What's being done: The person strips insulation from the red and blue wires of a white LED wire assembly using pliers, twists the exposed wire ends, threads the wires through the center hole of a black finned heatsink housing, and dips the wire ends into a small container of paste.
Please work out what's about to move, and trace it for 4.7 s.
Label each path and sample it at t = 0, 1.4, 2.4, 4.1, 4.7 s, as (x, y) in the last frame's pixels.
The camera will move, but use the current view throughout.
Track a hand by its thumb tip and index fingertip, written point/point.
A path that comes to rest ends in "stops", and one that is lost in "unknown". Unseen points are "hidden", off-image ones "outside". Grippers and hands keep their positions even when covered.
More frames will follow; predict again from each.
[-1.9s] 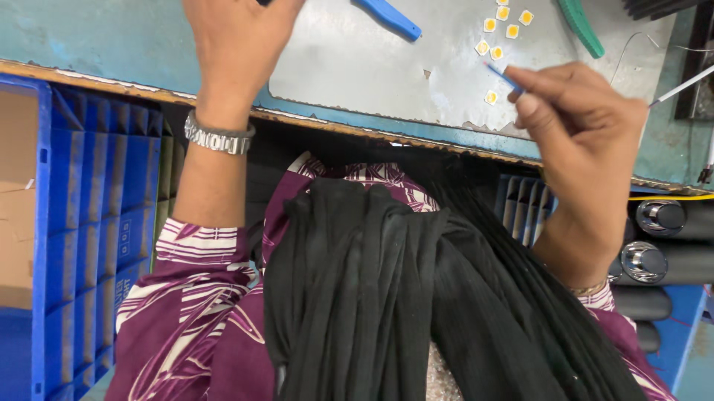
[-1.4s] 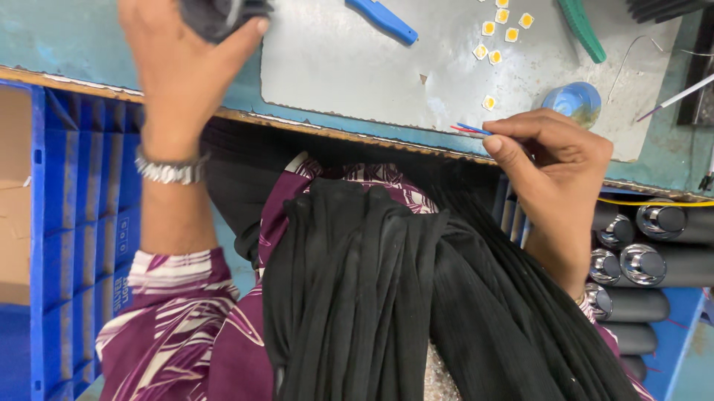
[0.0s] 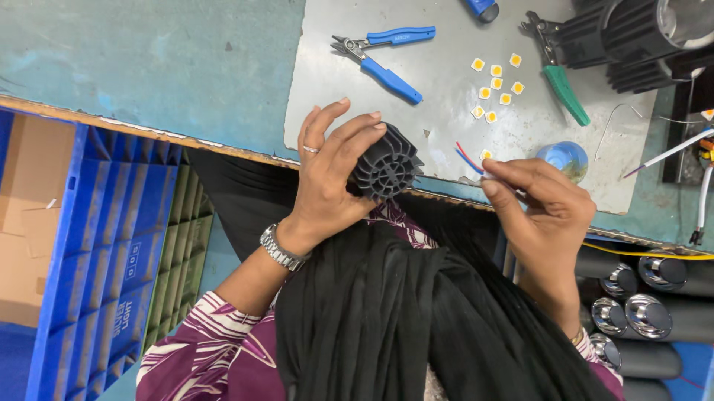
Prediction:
black finned heatsink housing: (384, 164) (359, 156) (365, 154) (405, 135) (399, 182)
white cable with red and blue wires: (480, 169) (466, 185) (482, 177) (444, 117) (543, 152)
left hand: (397, 181)/(381, 129) (385, 169)/(345, 126) (382, 162)/(353, 125) (401, 172)/(410, 93) (391, 218)/(415, 143)
right hand: (486, 181)/(490, 164) (440, 182)/(436, 163) (431, 178)/(425, 153) (458, 119)/(463, 106) (442, 200)/(444, 186)

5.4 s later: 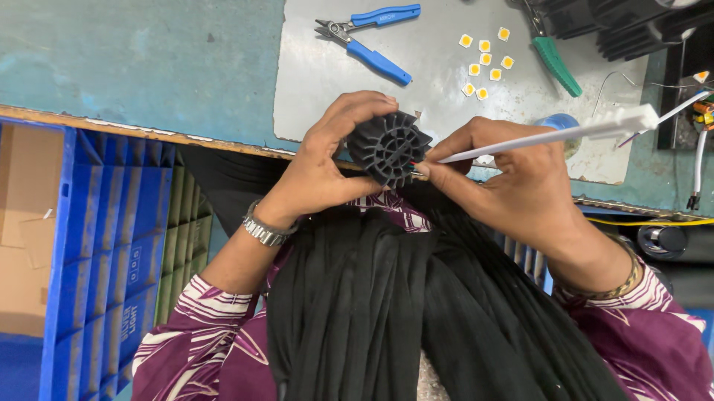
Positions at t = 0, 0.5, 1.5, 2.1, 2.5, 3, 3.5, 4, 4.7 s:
white cable with red and blue wires: (530, 140) (524, 147) (500, 213) (516, 181) (499, 186) (515, 167) (517, 143) (539, 177) (498, 182)
right hand: (424, 166)/(441, 155) (425, 159)/(440, 150) (424, 163)/(440, 162) (420, 163)/(439, 158) (421, 161)/(437, 158) (421, 161)/(434, 154) (420, 160)/(422, 148) (440, 161)/(449, 151) (440, 167)/(430, 153)

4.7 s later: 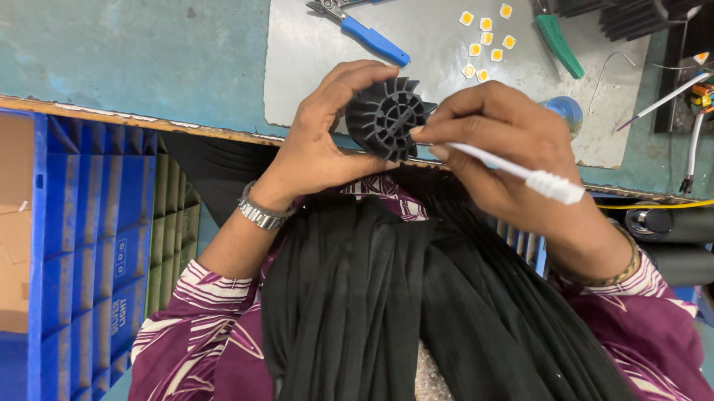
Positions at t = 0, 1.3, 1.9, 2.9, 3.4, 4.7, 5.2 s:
black finned heatsink housing: (388, 118) (394, 107) (392, 88) (353, 32) (382, 62) (356, 46) (356, 46)
white cable with red and blue wires: (496, 163) (534, 84) (467, 52) (354, 36) (366, 74) (445, 111) (435, 106)
left hand: (393, 163)/(390, 82) (410, 153)/(390, 51) (409, 134)/(390, 46) (369, 76)/outside (338, 111)/(274, 6) (419, 118)/(443, 98) (438, 109)/(437, 103)
right hand: (436, 148)/(426, 133) (459, 106)/(468, 83) (446, 60)/(427, 61) (400, 94)/(375, 99) (411, 82)/(415, 76) (451, 112)/(459, 111) (448, 110)/(450, 106)

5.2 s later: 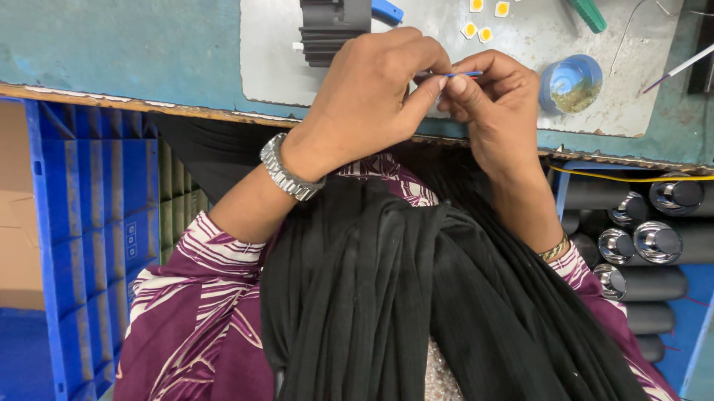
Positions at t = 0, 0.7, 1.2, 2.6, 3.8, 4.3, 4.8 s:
white cable with red and blue wires: (437, 76) (425, 76) (415, 74) (410, 83) (337, 28) (342, 29) (335, 27)
left hand: (439, 80)/(439, 73) (413, 84)/(407, 84) (423, 75)/(426, 66) (418, 89)/(411, 86) (394, 60)/(394, 57) (400, 59)/(397, 57) (386, 62)/(386, 63)
right hand: (453, 80)/(455, 75) (435, 82)/(443, 78) (441, 75)/(442, 63) (442, 78)/(442, 74) unknown

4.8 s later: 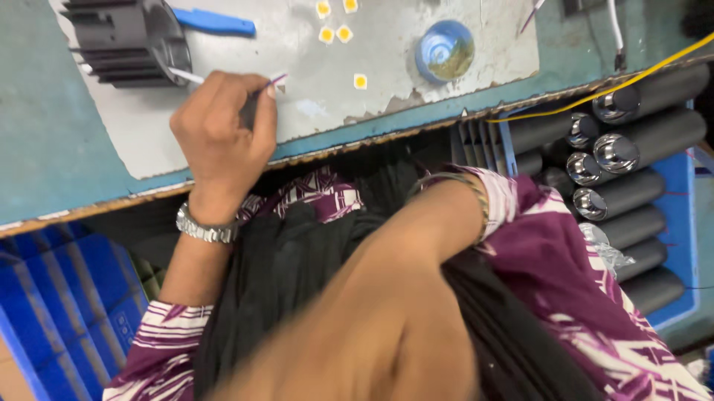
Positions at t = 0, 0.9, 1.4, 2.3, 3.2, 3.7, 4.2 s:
white cable with red and blue wires: (195, 78) (224, 99) (222, 98) (231, 98) (227, 98) (227, 98) (198, 108)
small blue paste container: (445, 51) (445, 51) (440, 41) (326, 105) (330, 137) (321, 137) (309, 146)
left hand: (265, 91)/(263, 92) (297, 115)/(291, 112) (298, 107)/(292, 107) (307, 109)/(293, 117) (300, 100)/(291, 105) (302, 99)/(298, 93) (264, 121)/(263, 104)

